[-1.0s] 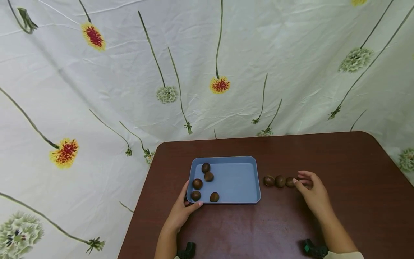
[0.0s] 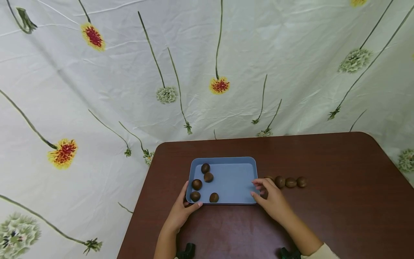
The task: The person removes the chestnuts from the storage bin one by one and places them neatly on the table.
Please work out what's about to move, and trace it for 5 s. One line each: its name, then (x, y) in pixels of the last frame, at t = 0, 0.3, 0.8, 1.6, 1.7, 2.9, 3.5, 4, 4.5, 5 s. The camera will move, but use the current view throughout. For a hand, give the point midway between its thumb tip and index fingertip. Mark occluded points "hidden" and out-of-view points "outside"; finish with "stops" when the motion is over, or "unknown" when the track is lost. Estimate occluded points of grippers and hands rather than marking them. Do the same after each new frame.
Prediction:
brown chestnut: (214, 198) (214, 198) (214, 198) (214, 198) (214, 198) (215, 196) (217, 185) (224, 179) (242, 183) (258, 189)
right hand: (243, 188) (232, 192) (215, 193) (206, 193) (205, 194) (205, 195) (208, 184) (216, 178) (234, 181) (250, 186)

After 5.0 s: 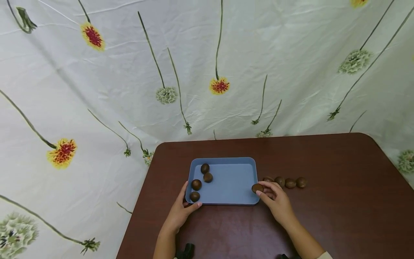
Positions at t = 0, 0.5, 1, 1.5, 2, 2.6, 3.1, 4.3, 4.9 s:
brown chestnut: (257, 189) (265, 192) (268, 195) stops
right hand: (249, 186) (256, 189) (260, 192) (261, 192) (261, 192) (263, 192) (259, 191) (224, 193) (207, 192)

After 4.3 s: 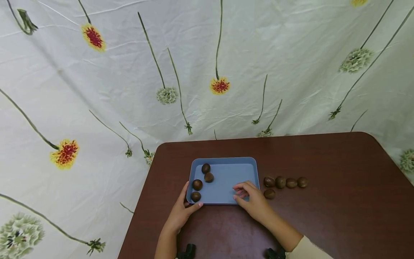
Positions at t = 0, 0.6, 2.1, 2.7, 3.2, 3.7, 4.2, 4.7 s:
brown chestnut: (196, 196) (196, 196) (196, 197) (196, 197) (196, 197) (196, 197) (198, 194) (203, 186)
right hand: (225, 192) (208, 192) (188, 195) (188, 196) (189, 196) (188, 197) (190, 194) (195, 186)

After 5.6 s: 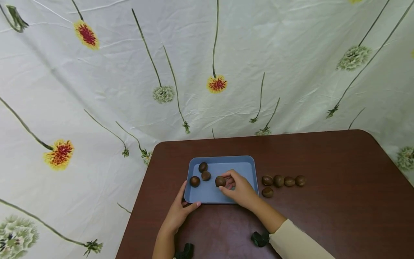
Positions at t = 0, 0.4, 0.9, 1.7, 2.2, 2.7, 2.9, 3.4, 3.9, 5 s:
brown chestnut: (221, 181) (237, 182) (258, 185) (279, 192) (282, 194) (280, 194) (280, 194) (280, 194) (280, 193) hidden
right hand: (211, 182) (228, 182) (249, 185) (271, 190) (274, 193) (272, 194) (272, 194) (273, 194) (274, 192) (261, 192)

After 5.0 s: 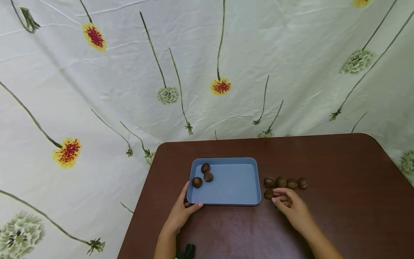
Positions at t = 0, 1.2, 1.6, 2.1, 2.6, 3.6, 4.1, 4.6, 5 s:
right hand: (263, 194) (233, 194) (224, 189) (215, 185) (209, 181) (203, 176) stops

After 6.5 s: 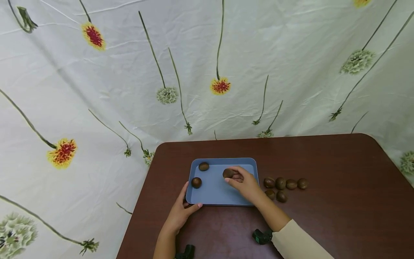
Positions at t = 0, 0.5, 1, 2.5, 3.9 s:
brown chestnut: (228, 173) (254, 183) (275, 188) (295, 195) (293, 195)
right hand: (218, 173) (242, 181) (263, 188) (286, 194) (290, 191)

